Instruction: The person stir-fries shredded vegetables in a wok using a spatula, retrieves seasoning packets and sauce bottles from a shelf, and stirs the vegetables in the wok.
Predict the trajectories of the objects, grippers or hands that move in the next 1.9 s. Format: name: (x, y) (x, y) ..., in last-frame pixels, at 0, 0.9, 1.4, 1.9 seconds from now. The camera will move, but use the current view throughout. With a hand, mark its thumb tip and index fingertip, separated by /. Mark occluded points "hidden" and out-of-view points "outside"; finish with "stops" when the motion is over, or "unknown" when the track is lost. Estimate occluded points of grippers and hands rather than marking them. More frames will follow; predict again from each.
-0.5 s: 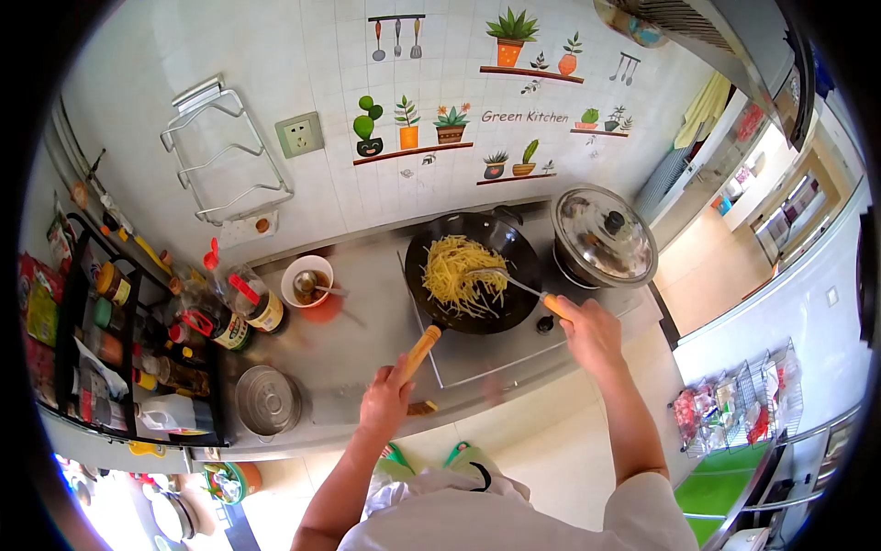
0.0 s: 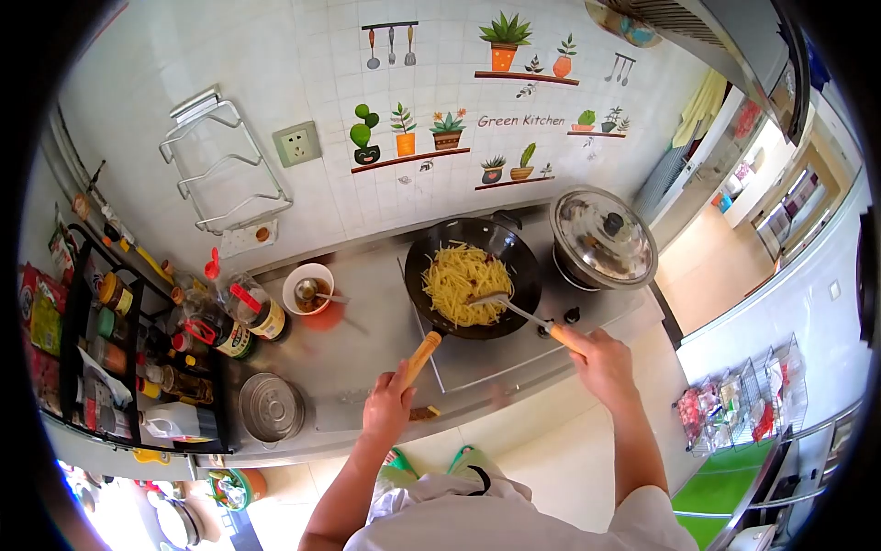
metal spatula with wooden handle: (527, 315) (526, 326) (520, 328) (519, 332)
right hand: (573, 353)/(563, 327) (560, 372)/(561, 344) (535, 391)/(543, 365) (537, 391)/(545, 367)

